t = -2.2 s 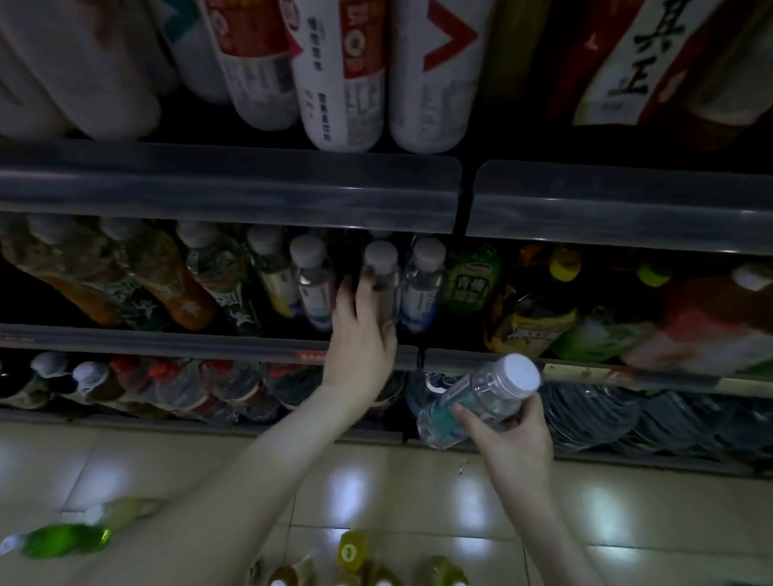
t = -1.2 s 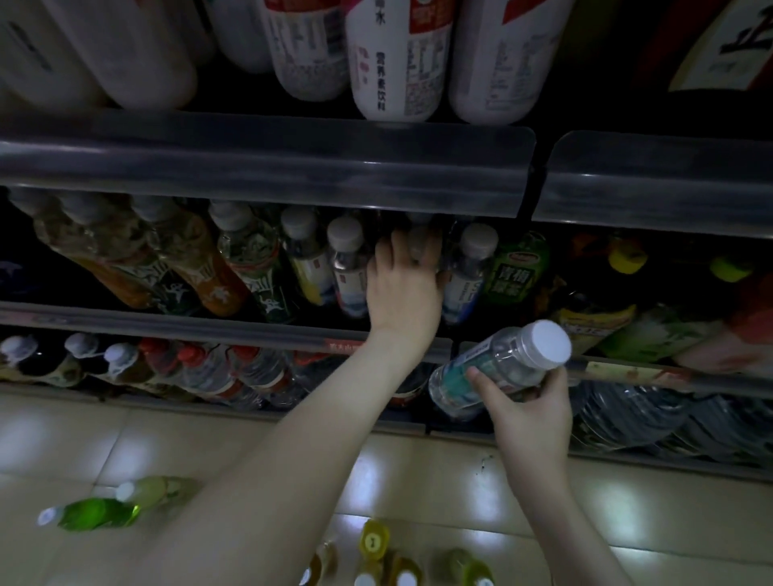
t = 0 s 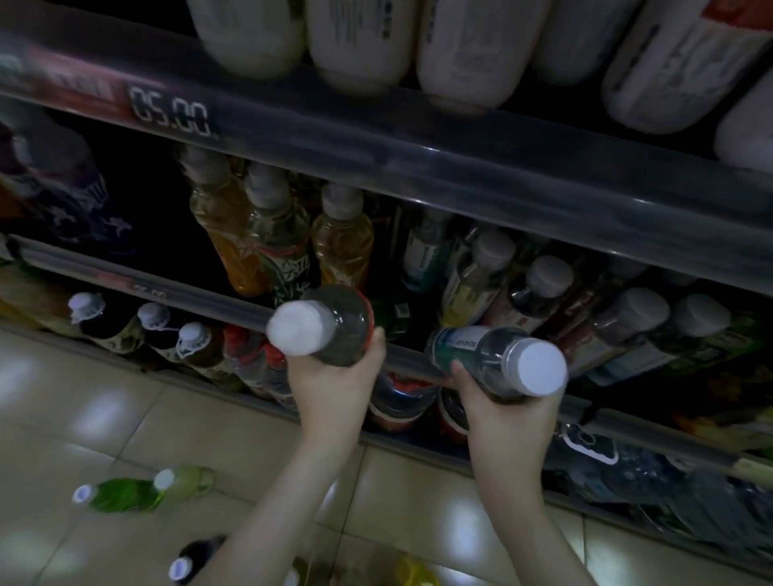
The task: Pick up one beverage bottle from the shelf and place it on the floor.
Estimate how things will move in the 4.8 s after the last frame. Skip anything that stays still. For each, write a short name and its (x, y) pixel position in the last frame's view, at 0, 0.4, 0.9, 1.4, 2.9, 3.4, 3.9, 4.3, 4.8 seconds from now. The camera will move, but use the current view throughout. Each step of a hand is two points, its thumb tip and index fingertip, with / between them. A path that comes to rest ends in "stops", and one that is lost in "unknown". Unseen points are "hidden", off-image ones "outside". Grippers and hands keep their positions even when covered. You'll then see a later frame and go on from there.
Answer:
clear bottle with teal label: (489, 360) (432, 303) (410, 286) stops
green sports drink bottle with white cap: (338, 326) (264, 338) (166, 357) (141, 350) (411, 376) (372, 305) (344, 255) (335, 260) (335, 260)
orange sports drink bottle with white cap: (343, 242) (343, 242) (343, 242) (343, 242) (324, 294) (216, 281) (73, 263) (157, 215) (178, 211)
left hand: (380, 331)/(338, 310) (310, 350)/(249, 311) (230, 364)/(165, 321) (187, 377)/(187, 296) (347, 311)/(289, 255) unknown
right hand: (452, 367)/(515, 350) (392, 311)/(440, 293) (341, 328)/(405, 288) (148, 402)/(187, 322) (371, 383)/(453, 347) unknown

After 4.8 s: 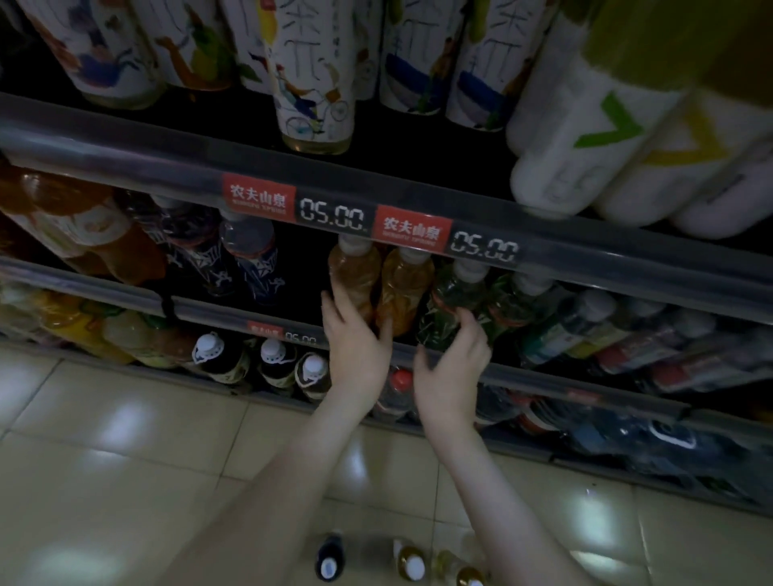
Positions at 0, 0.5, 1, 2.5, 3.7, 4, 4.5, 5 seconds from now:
left hand: (392, 317)/(336, 273) outside unknown
right hand: (425, 347)/(458, 306) outside unknown

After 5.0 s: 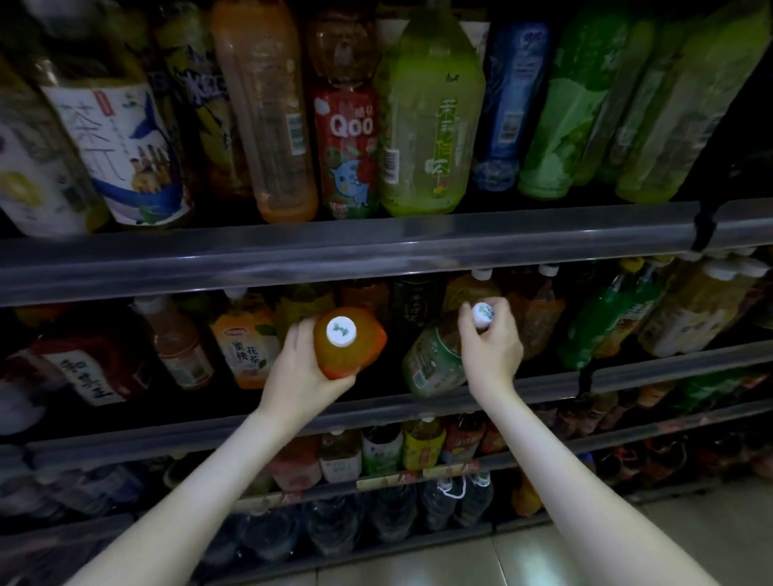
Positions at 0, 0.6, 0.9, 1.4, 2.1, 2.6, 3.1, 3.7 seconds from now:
large tea bottle with green label: (441, 355) (395, 327) (399, 328) (398, 327) (411, 324) stops
large orange juice bottle: (349, 343) (307, 367) (315, 375) (310, 388) (351, 401) (583, 387) (657, 361) (676, 358)
large brown tea bottle with white cap: (537, 314) (537, 314) (537, 314) (537, 314) (537, 314) (537, 314) (538, 315) (558, 349)
left hand: (358, 370)/(321, 317) (324, 379)/(282, 329) (328, 376)/(289, 337) (320, 383)/(290, 351) (363, 402)/(338, 356) (576, 371)/(551, 328) (544, 323)/(518, 270) (557, 372)/(542, 321)
right hand: (468, 305)/(474, 312) (385, 340)/(415, 286) (421, 341)/(404, 285) (391, 337)/(393, 289) (373, 399)/(373, 338) (566, 399)/(573, 351) (630, 368)/(640, 329) (640, 372)/(655, 323)

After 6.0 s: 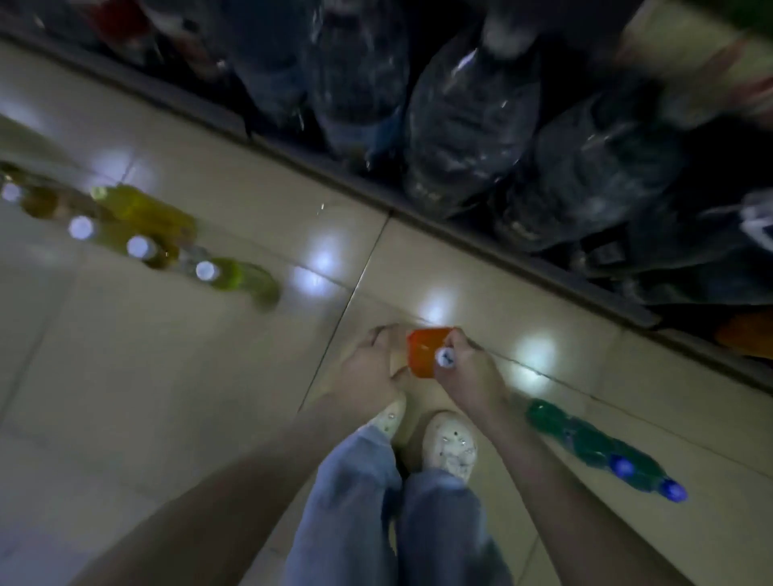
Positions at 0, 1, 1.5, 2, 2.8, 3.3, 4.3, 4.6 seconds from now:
large orange juice bottle: (430, 353) (444, 367) stops

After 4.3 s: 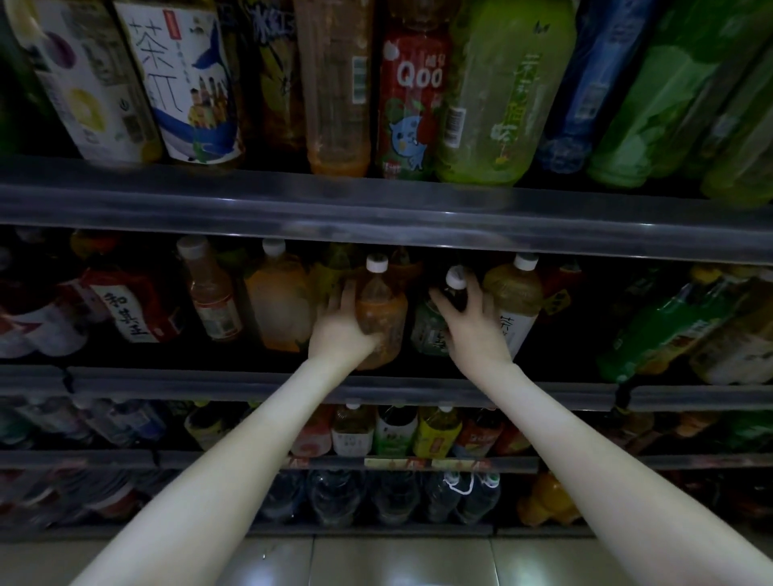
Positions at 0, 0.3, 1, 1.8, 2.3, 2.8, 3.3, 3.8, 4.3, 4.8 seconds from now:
large tea bottle with green label: (437, 317) (439, 326) (441, 310) (456, 318) stops
large brown tea bottle with white cap: (378, 317) (378, 318) (391, 317) (400, 310) stops
tea bottle with orange and white label: (280, 300) (280, 300) (280, 300) (280, 289) (272, 304) (260, 334) (252, 487) outside outside outside
left hand: (389, 324)/(352, 272) (402, 300)/(363, 264) (397, 314)/(373, 265) (290, 315)/(274, 277) (271, 325)/(244, 269) (273, 366)/(255, 303) (277, 522)/(260, 442) outside/(252, 576) outside (198, 519)/(203, 497)
right hand: (458, 342)/(437, 292) (454, 356)/(441, 316) (461, 324)/(440, 273) (312, 322)/(322, 269) (260, 313)/(283, 260) (257, 367)/(259, 303) (244, 479)/(274, 453) outside outside (206, 516)/(219, 491)

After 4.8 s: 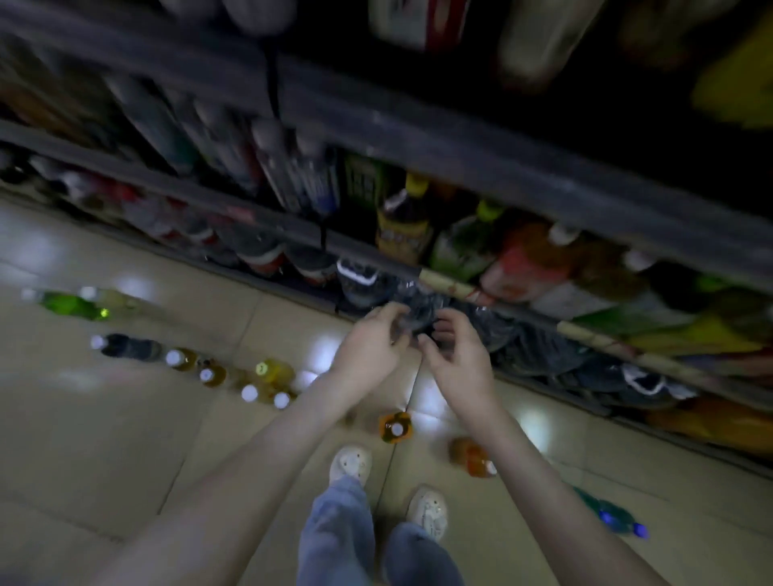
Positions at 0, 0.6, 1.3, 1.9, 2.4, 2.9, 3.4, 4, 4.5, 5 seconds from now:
left hand: (405, 334)/(406, 311) (426, 39)/outside (538, 145)/outside unknown
right hand: (420, 336)/(431, 312) outside (472, 26)/outside unknown

